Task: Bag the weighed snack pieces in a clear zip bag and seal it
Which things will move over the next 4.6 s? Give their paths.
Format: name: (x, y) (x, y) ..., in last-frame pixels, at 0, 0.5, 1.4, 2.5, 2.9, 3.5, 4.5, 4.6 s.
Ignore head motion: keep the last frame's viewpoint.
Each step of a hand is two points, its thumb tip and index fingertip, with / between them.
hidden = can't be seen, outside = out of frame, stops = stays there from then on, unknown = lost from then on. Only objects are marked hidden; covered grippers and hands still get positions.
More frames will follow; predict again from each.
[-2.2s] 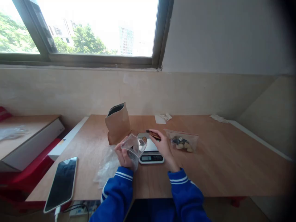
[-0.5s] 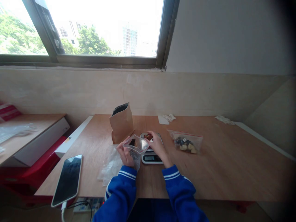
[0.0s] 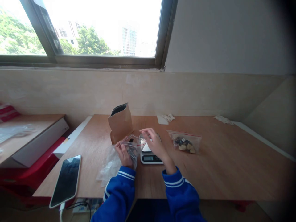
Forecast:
clear zip bag with red seal: (138, 148) (143, 147) (152, 160) (155, 165) (155, 164) (153, 166) stops
right hand: (143, 133)/(139, 132) (147, 150)/(146, 142) (162, 156)/(151, 154) (174, 157)/(168, 156) (175, 157)/(168, 156) (169, 159)/(167, 158) (166, 160)/(165, 160) (166, 160)/(165, 160)

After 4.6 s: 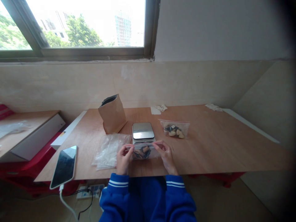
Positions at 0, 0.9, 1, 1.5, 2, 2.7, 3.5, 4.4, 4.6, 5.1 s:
left hand: (133, 147)/(133, 147) (135, 149)/(135, 148) (135, 149)/(135, 147) (138, 151)/(137, 147) (138, 151)/(138, 149) (140, 152)/(140, 151) (141, 153)/(140, 151) (139, 149)/(139, 149) (139, 149)/(139, 148) (125, 144)/(137, 148)
right hand: (154, 145)/(154, 145) (150, 148)/(149, 148) (150, 148)/(149, 148) (150, 149)/(149, 146) (150, 147)/(149, 147) (147, 150)/(145, 150) (145, 152)/(143, 150) (148, 147)/(144, 149) (150, 146)/(145, 148) (157, 143)/(147, 144)

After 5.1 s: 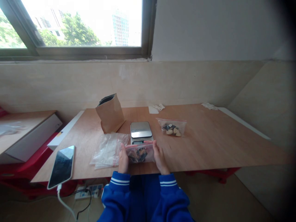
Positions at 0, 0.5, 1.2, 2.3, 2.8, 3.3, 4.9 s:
clear zip bag with red seal: (140, 153) (157, 145) (179, 138) (175, 134) stops
brown paper pouch with red label: (110, 113) (110, 113) (111, 115) (123, 135) stops
left hand: (124, 143)/(135, 146) (117, 139)/(124, 138) (111, 131)/(107, 129) (110, 134)/(111, 129) stops
right hand: (154, 142)/(145, 143) (173, 134)/(164, 137) (170, 136)/(175, 130) (128, 145)/(123, 143) unknown

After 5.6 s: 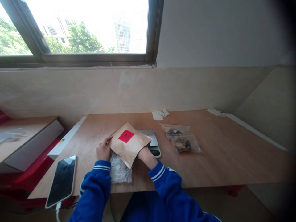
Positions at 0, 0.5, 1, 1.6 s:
brown paper pouch with red label: (128, 143) (125, 143) (123, 141) (124, 139)
handful of brown snack pieces: hidden hidden (133, 147) (154, 134)

